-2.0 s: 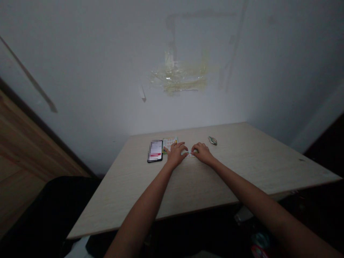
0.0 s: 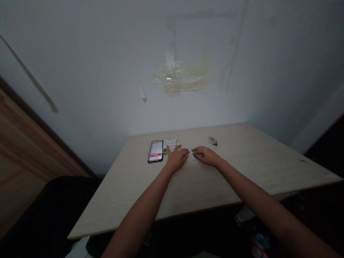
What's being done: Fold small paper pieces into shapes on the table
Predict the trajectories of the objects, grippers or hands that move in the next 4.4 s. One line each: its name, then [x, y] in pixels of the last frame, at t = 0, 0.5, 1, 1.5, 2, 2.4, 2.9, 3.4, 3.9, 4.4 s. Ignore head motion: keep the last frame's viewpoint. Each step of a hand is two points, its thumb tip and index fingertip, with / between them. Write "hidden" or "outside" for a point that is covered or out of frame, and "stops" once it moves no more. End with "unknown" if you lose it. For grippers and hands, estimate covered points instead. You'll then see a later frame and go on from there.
left hand: [188, 155]/[191, 152] [190, 157]/[192, 154] [191, 161]/[194, 157] [191, 163]/[195, 159] [191, 163]/[196, 159] [189, 158]/[192, 155] [187, 152]/[189, 151] stops

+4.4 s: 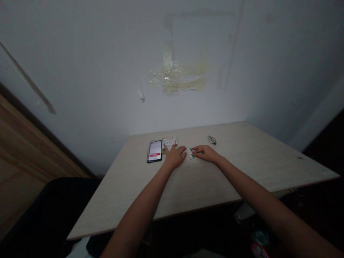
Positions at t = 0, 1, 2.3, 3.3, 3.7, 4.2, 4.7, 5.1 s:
left hand: [186, 153]/[188, 149] [188, 156]/[191, 153] [189, 162]/[193, 158] [184, 151]/[187, 148] [185, 152]/[187, 147] [184, 152]/[183, 154] stops
right hand: [194, 155]/[191, 155] [194, 155]/[191, 155] [194, 154]/[191, 155] [194, 155]/[191, 155] [193, 155]/[191, 155] [194, 156]/[192, 150] [195, 156]/[190, 149] [195, 155]/[192, 147]

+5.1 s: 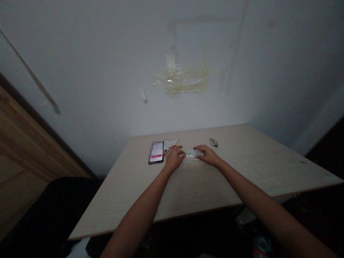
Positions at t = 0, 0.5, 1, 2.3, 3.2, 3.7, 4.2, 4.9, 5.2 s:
left hand: [184, 155]/[185, 155] [185, 151]/[186, 151] [190, 158]/[191, 157] [193, 157]/[192, 156] [193, 155]/[193, 155] [193, 159]/[192, 155] stops
right hand: [196, 157]/[193, 149] [197, 152]/[197, 151] [198, 154]/[195, 154] [201, 155]/[198, 155] [200, 154]/[195, 154] stops

